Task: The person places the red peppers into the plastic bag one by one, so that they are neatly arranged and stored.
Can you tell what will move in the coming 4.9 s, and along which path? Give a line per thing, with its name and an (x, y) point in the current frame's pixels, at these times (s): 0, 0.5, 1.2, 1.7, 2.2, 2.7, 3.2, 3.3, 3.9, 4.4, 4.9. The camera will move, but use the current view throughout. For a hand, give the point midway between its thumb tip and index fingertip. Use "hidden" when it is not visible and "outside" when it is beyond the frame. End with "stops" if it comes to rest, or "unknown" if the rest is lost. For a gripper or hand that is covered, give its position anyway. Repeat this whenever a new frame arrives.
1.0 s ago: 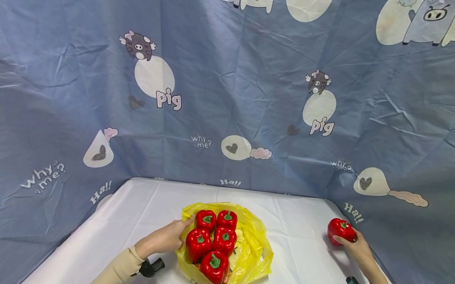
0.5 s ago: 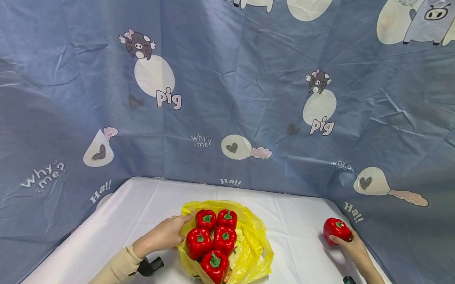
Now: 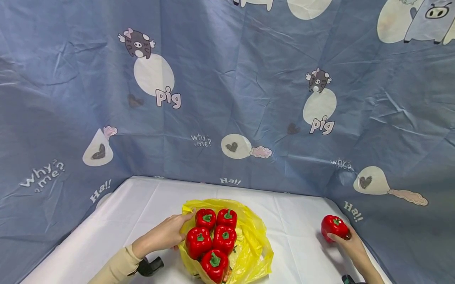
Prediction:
red bell pepper: (334, 229) (328, 226) (313, 221) (301, 221) (289, 220) (276, 223) (267, 224) (266, 225) (258, 227) (250, 233) (248, 235)
right hand: (333, 228) (327, 227) (312, 222) (299, 220) (285, 219) (276, 221) (267, 222) (266, 222) (258, 225) (250, 231) (247, 234)

